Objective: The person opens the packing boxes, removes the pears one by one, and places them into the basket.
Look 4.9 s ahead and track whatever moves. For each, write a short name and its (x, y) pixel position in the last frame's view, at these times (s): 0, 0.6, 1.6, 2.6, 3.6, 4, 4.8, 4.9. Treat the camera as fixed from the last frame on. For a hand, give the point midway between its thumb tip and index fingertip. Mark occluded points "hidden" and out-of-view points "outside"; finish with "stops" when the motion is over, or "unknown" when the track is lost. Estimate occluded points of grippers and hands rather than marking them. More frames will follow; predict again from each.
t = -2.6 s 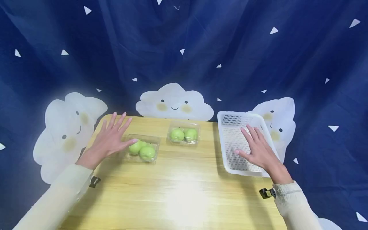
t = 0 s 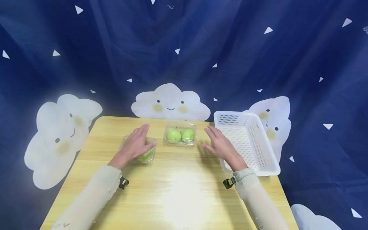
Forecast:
clear plastic pear box: (181, 134) (181, 134) (181, 134) (181, 133) (182, 136) (183, 138) (183, 145) (183, 146)
clear plastic pear box: (141, 152) (141, 152) (141, 152) (141, 152) (141, 152) (141, 152) (134, 150) (135, 150)
green pear: (187, 135) (187, 135) (187, 135) (188, 134) (189, 137) (190, 140) (190, 146) (190, 146)
left hand: (150, 133) (155, 133) (163, 135) (167, 141) (169, 143) (171, 142) (170, 151) (171, 151)
right hand: (203, 137) (197, 136) (196, 136) (193, 142) (194, 147) (194, 148) (195, 156) (195, 157)

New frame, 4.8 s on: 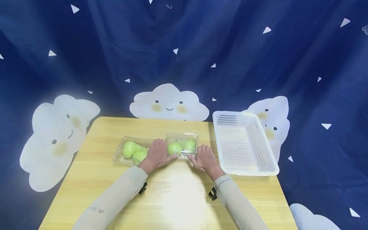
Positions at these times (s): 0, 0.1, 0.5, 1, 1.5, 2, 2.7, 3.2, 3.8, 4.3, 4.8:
clear plastic pear box: (182, 146) (182, 146) (182, 149) (181, 151) (181, 154) (181, 156) stops
green pear: (189, 146) (190, 147) (190, 150) (189, 152) (189, 154) (189, 157) stops
left hand: (169, 152) (169, 152) (169, 158) (168, 163) (168, 166) (168, 169) (167, 170) (168, 170) (164, 159) (161, 159) (160, 161)
right hand: (194, 156) (194, 157) (194, 160) (193, 162) (194, 165) (194, 168) (195, 170) (196, 172) (195, 170) (188, 166) (184, 167)

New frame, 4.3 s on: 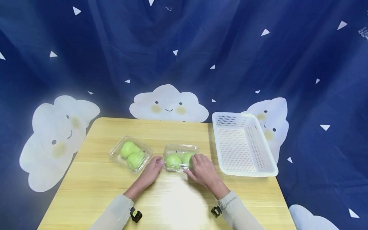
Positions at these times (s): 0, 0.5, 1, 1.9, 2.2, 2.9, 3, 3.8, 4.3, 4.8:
left hand: (161, 159) (160, 162) (160, 163) (161, 164) (162, 165) (164, 166) (164, 166) (166, 167) (167, 170) (168, 171)
right hand: (188, 167) (183, 167) (178, 170) (172, 174) (173, 173) (174, 171) (175, 171) (175, 173) (175, 173) (180, 171)

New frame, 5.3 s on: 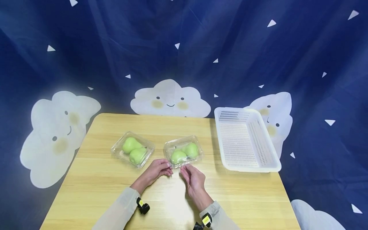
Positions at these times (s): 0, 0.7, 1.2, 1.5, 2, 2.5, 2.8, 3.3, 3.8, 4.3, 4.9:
right hand: (185, 166) (183, 165) (179, 165) (178, 165) (178, 164) (178, 164) (179, 164) (178, 157) (178, 159) stops

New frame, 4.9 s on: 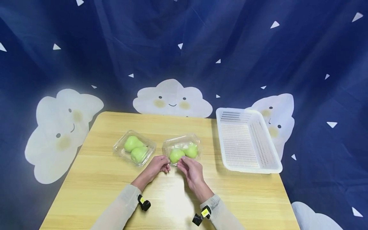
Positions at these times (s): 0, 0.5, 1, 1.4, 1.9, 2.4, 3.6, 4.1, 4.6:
left hand: (168, 164) (167, 164) (165, 163) (165, 163) (164, 162) (162, 160) (160, 159) stops
right hand: (181, 158) (187, 159) (193, 157) (197, 156) (200, 156) (198, 158) (186, 155) stops

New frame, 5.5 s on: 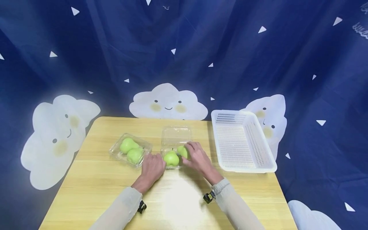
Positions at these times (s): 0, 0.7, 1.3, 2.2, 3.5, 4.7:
green pear: (183, 152) (196, 146) (208, 144) (230, 146) (230, 156) (228, 160)
right hand: (183, 151) (196, 147) (208, 144) (229, 145) (230, 155) (228, 151)

